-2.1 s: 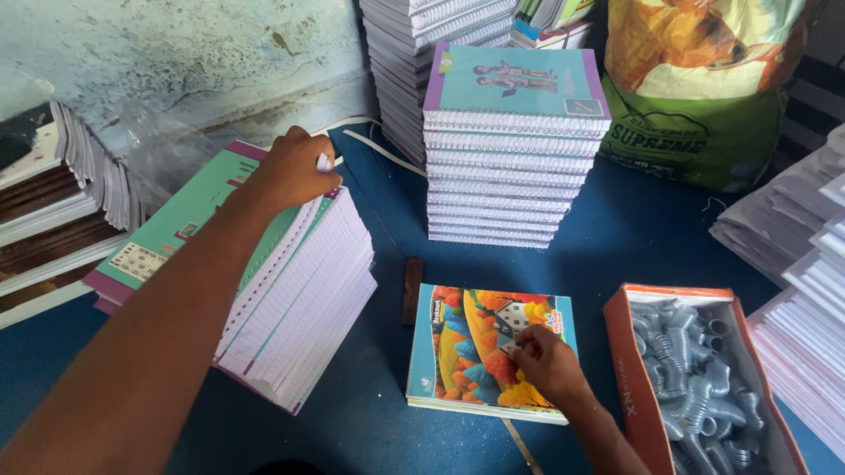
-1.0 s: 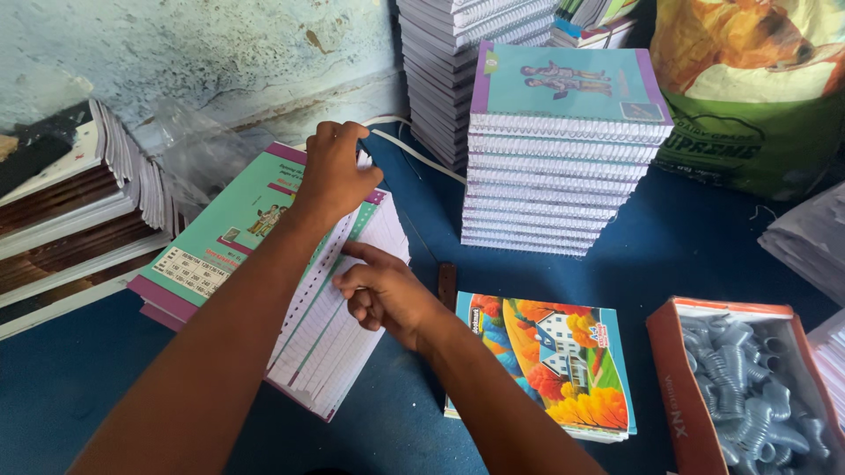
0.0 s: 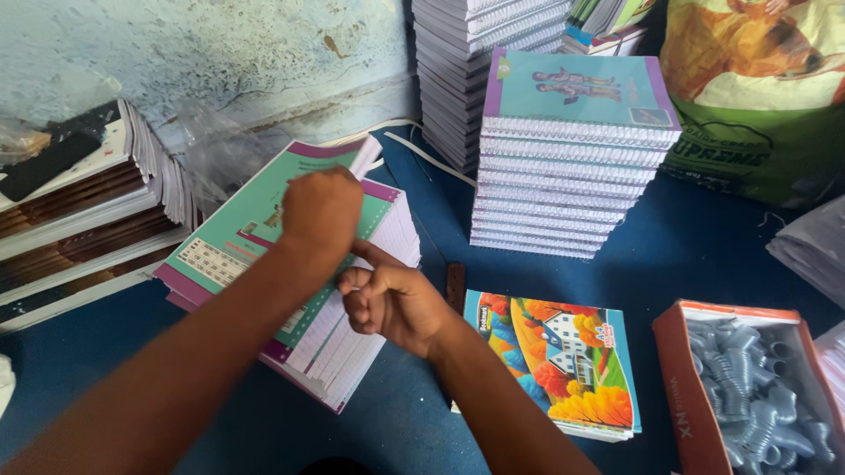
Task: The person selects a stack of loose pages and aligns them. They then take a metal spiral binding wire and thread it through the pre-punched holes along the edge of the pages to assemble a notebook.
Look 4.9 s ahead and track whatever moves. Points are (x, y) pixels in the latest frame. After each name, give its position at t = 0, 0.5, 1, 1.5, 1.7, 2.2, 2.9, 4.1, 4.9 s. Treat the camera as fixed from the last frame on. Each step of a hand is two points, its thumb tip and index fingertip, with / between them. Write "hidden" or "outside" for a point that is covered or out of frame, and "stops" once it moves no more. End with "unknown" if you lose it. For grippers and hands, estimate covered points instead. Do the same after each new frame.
bundle of punched pages with teal and purple cover: (268, 222) (348, 183) (530, 343) (612, 461) (609, 462) (602, 471) (603, 459) (600, 463) (601, 467)
left hand: (340, 197)/(335, 187) (386, 160)/(368, 148) (553, 266)/(508, 272) (528, 453)/(527, 411) (533, 463)/(536, 429) (531, 452)/(502, 404) (531, 454)/(515, 414) (542, 464)/(498, 406) (540, 461)/(507, 410)
right hand: (374, 289)/(338, 242) (454, 269)/(436, 246) (585, 364)/(541, 322) outside/(640, 453) outside/(639, 458) outside/(679, 445) outside/(662, 451) outside/(656, 446) outside/(660, 442)

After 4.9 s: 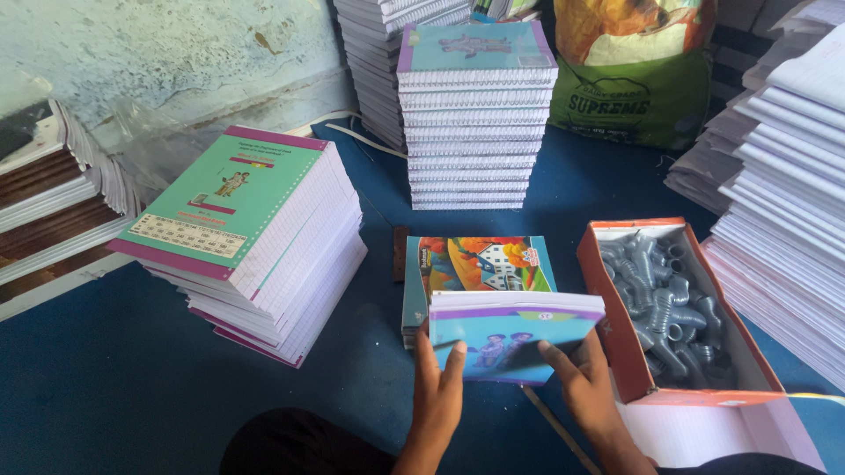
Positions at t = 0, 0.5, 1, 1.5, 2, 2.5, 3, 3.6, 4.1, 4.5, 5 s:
bundle of punched pages with teal and purple cover: (510, 342) (509, 339) (508, 338) (508, 337) (508, 338) (514, 341) (513, 335) (508, 337) (510, 337) (492, 339) (471, 330)
left hand: (460, 344)/(435, 317) (448, 336)/(436, 311) (454, 343)/(435, 321) (456, 340)/(432, 308) (454, 341)/(429, 313) (464, 342)/(434, 307) (457, 339)/(438, 314) (458, 338)/(433, 310) (465, 342)/(439, 316) (453, 342)/(445, 321) (427, 336)/(420, 324)
right hand: (546, 344)/(553, 316) (549, 341)/(550, 317) (543, 341)/(551, 317) (543, 343)/(554, 315) (544, 342)/(550, 317) (548, 342)/(556, 312) (549, 339)/(553, 317) (542, 343)/(552, 315) (541, 342)/(549, 318) (538, 339)/(540, 321) (557, 337)/(545, 338)

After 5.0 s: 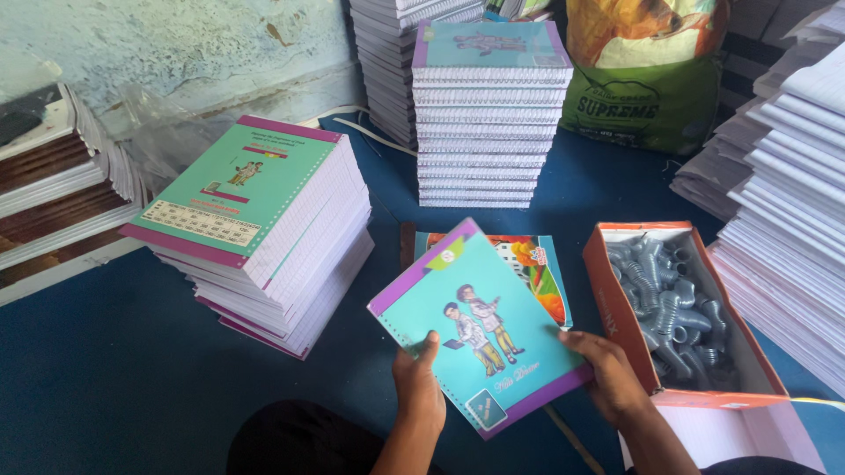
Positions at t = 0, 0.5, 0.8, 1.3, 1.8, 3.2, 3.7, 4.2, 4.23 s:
bundle of punched pages with teal and purple cover: (479, 329) (469, 341) (469, 340) (496, 338) (506, 342) stops
left hand: (436, 333)/(429, 321) (428, 343)/(423, 340) (431, 341)/(433, 337) (353, 323)/(405, 333) (423, 340)/(429, 331) (433, 341)/(420, 318) (446, 340)/(431, 321) stops
right hand: (564, 338)/(551, 339) (546, 346)/(537, 342) (529, 359)/(535, 341) (564, 348)/(557, 326) (574, 352)/(570, 323) (584, 353)/(578, 335) (560, 355)/(568, 333) stops

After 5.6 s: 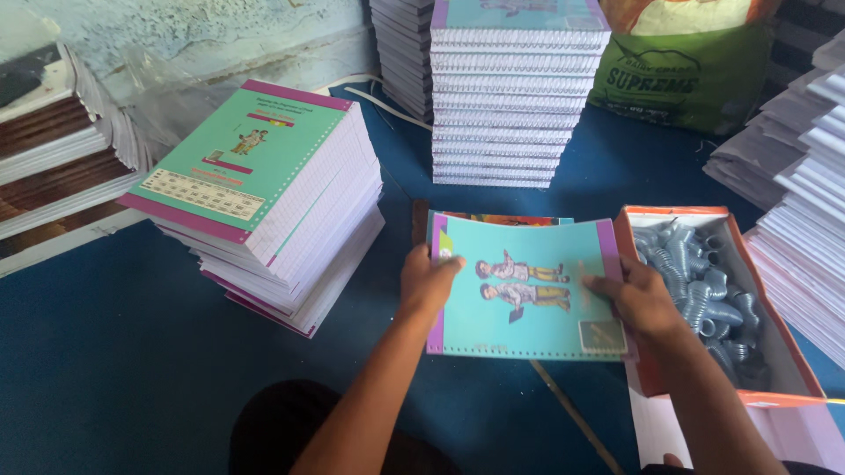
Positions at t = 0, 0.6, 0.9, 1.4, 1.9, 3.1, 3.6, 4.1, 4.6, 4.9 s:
bundle of punched pages with teal and purple cover: (524, 289) (517, 269) (518, 271) (515, 272) stops
silvery spiral binding coil: hidden hidden hidden hidden hidden hidden hidden hidden (638, 317) (534, 378)
left hand: (461, 258)/(454, 247) (457, 245)/(447, 238) (457, 249)/(442, 244) (458, 254)/(445, 238) (450, 237)/(433, 234) (421, 300)/(425, 309) (418, 300)/(427, 310) (419, 299)/(427, 308) (459, 319)/(466, 318) (517, 364)/(521, 346)
right hand: (586, 280)/(589, 270) (567, 261)/(578, 253) (565, 266)/(583, 261) (562, 267)/(574, 253) (571, 258)/(589, 244) (705, 306)/(704, 309) (778, 313)/(743, 300) (667, 323)/(683, 315) (640, 334)/(638, 308) (532, 399)/(536, 337)

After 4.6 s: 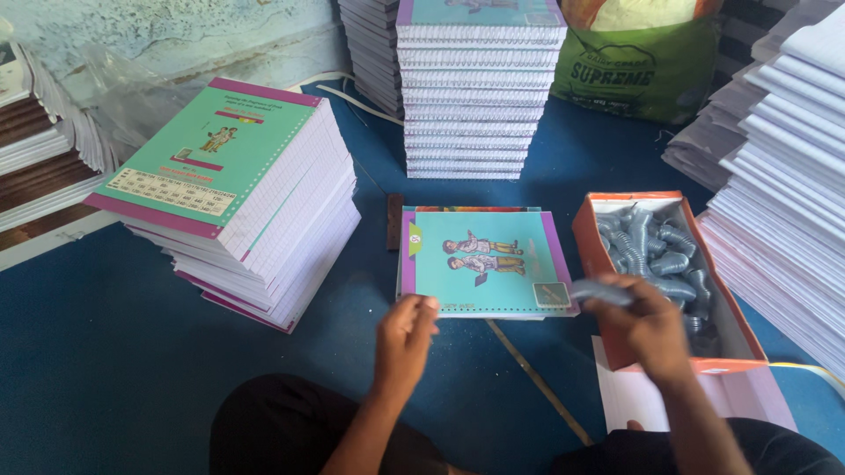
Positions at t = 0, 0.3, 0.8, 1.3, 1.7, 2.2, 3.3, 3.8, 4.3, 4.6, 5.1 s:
silvery spiral binding coil: (601, 292) (506, 355) (474, 339) (486, 332) (491, 341) (498, 335) (476, 294) (499, 310) (488, 324) (486, 336) (498, 328)
left hand: (433, 302)/(441, 302) (489, 341)/(494, 325) (488, 353)/(484, 329) (481, 343)/(478, 328) (472, 344)/(476, 341) (466, 346)/(476, 343) (325, 291)/(329, 304) (462, 322)/(465, 326) (489, 343)/(486, 327) (493, 353)/(491, 334) (491, 346)/(484, 316)
right hand: (603, 307)/(601, 283) (505, 374)/(507, 315) (504, 357)/(504, 339) (532, 331)/(525, 332) (557, 312)/(555, 334) (542, 316)/(545, 333) (668, 288)/(670, 293) (583, 279)/(579, 294) (514, 338)/(505, 331) (512, 335)/(506, 329) (551, 317)/(539, 317)

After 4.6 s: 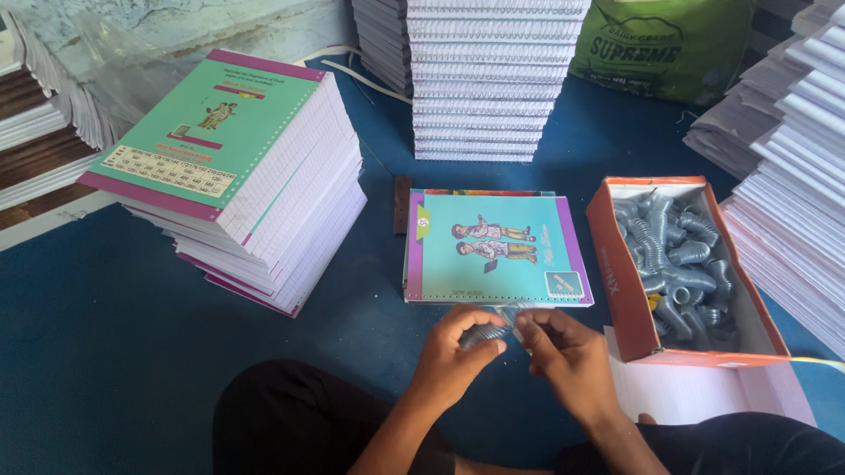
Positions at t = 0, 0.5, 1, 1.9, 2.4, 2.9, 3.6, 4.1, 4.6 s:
silvery spiral binding coil: (495, 329) (508, 321) (528, 322) (497, 284) (516, 288) (512, 315) (507, 315) (523, 319) (546, 310)
left hand: (502, 347)/(501, 327) (501, 340)/(494, 308) (486, 346)/(498, 348) (371, 284)/(373, 296) (421, 298)/(426, 301) (504, 340)/(500, 327) (506, 355)/(507, 335) (510, 347)/(505, 311) (490, 343)/(495, 344)
right hand: (522, 328)/(516, 322) (563, 310)/(551, 310) (577, 299)/(565, 305) (649, 279)/(644, 282) (638, 275)/(632, 278) (543, 321)/(539, 306) (522, 340)/(523, 319) (560, 311)/(557, 308) (601, 292)/(594, 295)

